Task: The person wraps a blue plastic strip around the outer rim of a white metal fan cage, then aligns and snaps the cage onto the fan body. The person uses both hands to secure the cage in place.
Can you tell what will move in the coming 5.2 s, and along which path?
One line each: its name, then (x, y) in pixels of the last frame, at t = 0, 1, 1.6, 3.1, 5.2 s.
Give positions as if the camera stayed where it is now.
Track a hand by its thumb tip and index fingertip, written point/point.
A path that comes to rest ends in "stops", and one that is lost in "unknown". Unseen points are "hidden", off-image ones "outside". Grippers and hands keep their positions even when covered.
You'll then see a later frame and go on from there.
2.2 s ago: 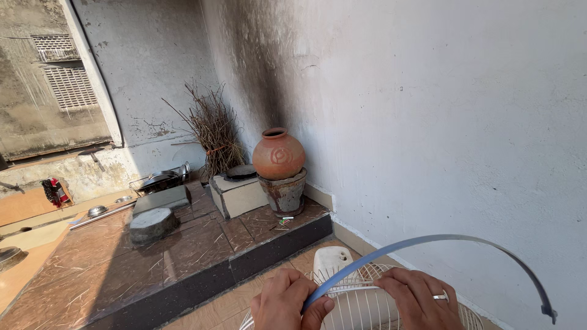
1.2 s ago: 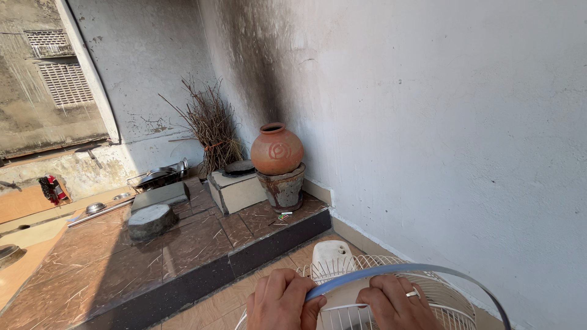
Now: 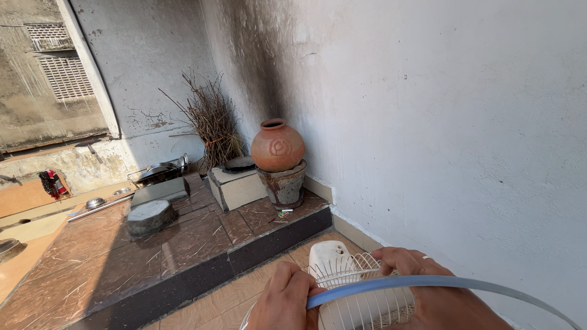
blue plastic rim strip: (358, 288) (359, 279) (349, 270) (346, 275) (348, 324)
white wire front fan grille: (362, 310) (369, 314) (363, 308) (346, 307) hidden
left hand: (323, 295)/(313, 290) (322, 292)/(319, 286) (311, 281)/(297, 280) (310, 289)/(306, 278) outside/(311, 324)
right hand: outside/(377, 268) (387, 327)/(392, 272) (378, 323)/(388, 264) (375, 298)/(370, 271) unknown

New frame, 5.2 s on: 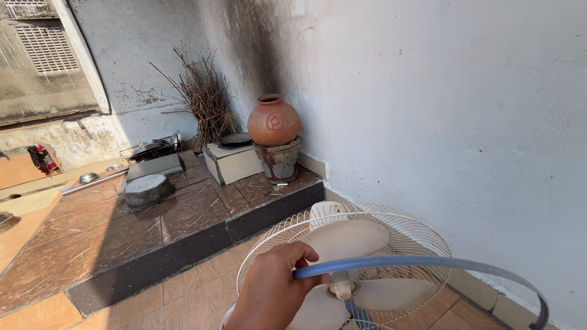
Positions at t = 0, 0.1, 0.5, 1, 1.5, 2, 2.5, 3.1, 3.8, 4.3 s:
blue plastic rim strip: (349, 264) (345, 268) (365, 259) (360, 179) (349, 180) (346, 194) (347, 200) (360, 202) (359, 205) (353, 221)
white wire front fan grille: hidden hidden (352, 312) (376, 298) (356, 280) (358, 279) (349, 281) (356, 281) (350, 287) (349, 288)
left hand: (326, 281)/(315, 266) (325, 281)/(318, 277) (334, 274)/(321, 264) (315, 225)/(313, 240) (308, 219)/(305, 224) (312, 215)/(310, 204) (313, 218)/(315, 208) (313, 219)/(316, 202) (338, 287)/(310, 200) (333, 265)/(307, 202)

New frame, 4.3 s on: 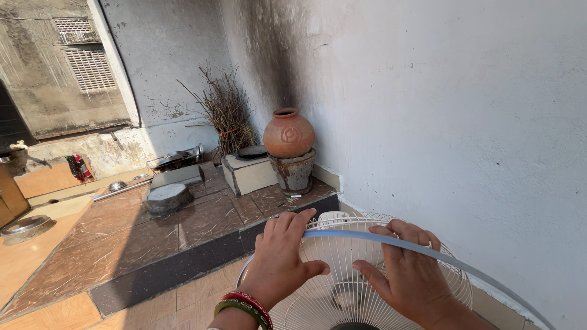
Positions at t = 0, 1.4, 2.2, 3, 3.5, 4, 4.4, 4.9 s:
blue plastic rim strip: (353, 235) (350, 243) (357, 230) (354, 229) (349, 236) (348, 246) (350, 262) (352, 243)
left hand: (332, 277)/(310, 214) (340, 297)/(312, 217) (340, 295)/(312, 231) (338, 293)/(304, 226) (339, 294)/(304, 226) (339, 286)/(305, 226) (338, 286)/(305, 224) (316, 251)/(310, 243)
right hand: (357, 270)/(375, 226) (354, 305)/(378, 233) (350, 302)/(371, 227) (347, 290)/(368, 217) (346, 290)/(370, 218) (345, 286)/(363, 220) (342, 291)/(366, 220) (344, 300)/(367, 232)

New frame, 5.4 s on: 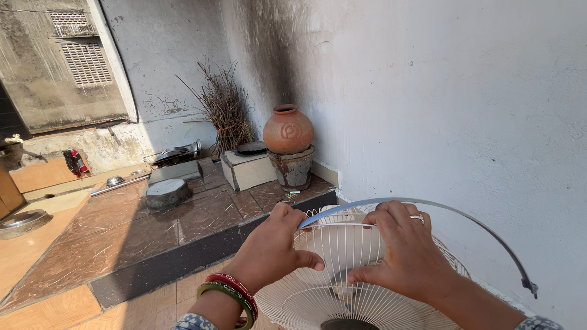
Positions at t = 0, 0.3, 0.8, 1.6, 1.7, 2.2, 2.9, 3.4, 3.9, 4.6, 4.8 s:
blue plastic rim strip: (349, 205) (347, 208) (343, 210) (338, 211) (337, 212) (338, 210) (339, 210) (338, 208) (336, 209) (350, 200) (350, 190)
left hand: (326, 270)/(304, 227) (326, 268)/(301, 225) (324, 283)/(293, 217) (315, 289)/(289, 222) (315, 290)/(290, 222) (313, 285)/(291, 223) (316, 282)/(291, 225) (314, 290)/(292, 222) (313, 265)/(289, 229) (315, 211)/(321, 195) (315, 197)/(323, 187)
right hand: (348, 288)/(366, 221) (349, 282)/(367, 215) (347, 280)/(365, 215) (344, 281)/(363, 216) (346, 282)/(363, 217) (345, 281)/(363, 217) (344, 280)/(361, 214) (343, 284)/(360, 216) (343, 259)/(357, 221) (342, 248)/(353, 219) (331, 273)/(356, 219)

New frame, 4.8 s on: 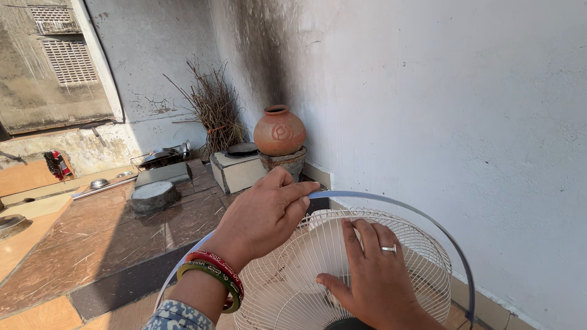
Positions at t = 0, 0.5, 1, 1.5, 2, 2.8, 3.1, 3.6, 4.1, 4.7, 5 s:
blue plastic rim strip: (339, 193) (348, 219) (344, 220) (346, 225) (342, 227) (336, 226) (333, 218) (336, 209) (335, 211) (333, 212) (331, 214)
white wire front fan grille: (339, 293) (345, 296) (339, 301) (339, 302) (332, 305) (336, 325) (337, 315) (342, 294) (348, 292) stops
left hand: (303, 201)/(312, 190) (323, 229)/(328, 218) (320, 231)/(326, 219) (319, 237)/(326, 226) (316, 234)/(325, 225) (300, 238)/(310, 230) (304, 230)/(310, 212) (311, 227)/(311, 214) (315, 228)/(313, 226) (316, 231)/(314, 216) (313, 233)/(313, 217)
right hand: (321, 278)/(347, 223) (313, 297)/(341, 229) (315, 307)/(337, 233) (316, 310)/(339, 232) (319, 305)/(345, 231) outside/(338, 279) (339, 307)/(356, 257) (345, 277)/(369, 234) (355, 272)/(372, 218) (357, 272)/(376, 222) (353, 271)/(370, 218)

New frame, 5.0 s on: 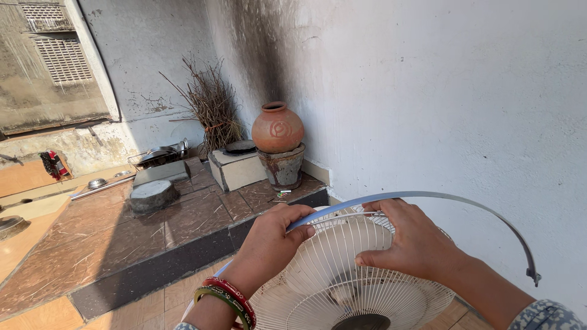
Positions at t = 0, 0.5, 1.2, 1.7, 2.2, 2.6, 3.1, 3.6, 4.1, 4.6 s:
blue plastic rim strip: (330, 210) (327, 213) (324, 223) (321, 228) (311, 239) (321, 226) (321, 223) (333, 229) (328, 194) (324, 226)
white wire front fan grille: (350, 284) (348, 289) (340, 283) hidden hidden hidden hidden (376, 307) (340, 269) (343, 263)
left hand: (313, 229)/(313, 213) (304, 230)/(306, 224) (298, 232)/(307, 227) (293, 234)/(305, 223) (291, 239)/(306, 224) (295, 239)/(308, 226) (296, 235)/(308, 220) (309, 236)/(313, 229) (314, 212)/(300, 231) (306, 255)/(297, 254)
right hand: (353, 266)/(369, 214) (354, 269)/(367, 215) (348, 259)/(359, 219) (351, 265)/(357, 221) (340, 302)/(343, 255) (345, 326)/(349, 297) outside/(360, 324) (390, 318)/(398, 319) (358, 244)/(379, 256) (357, 232)/(375, 242)

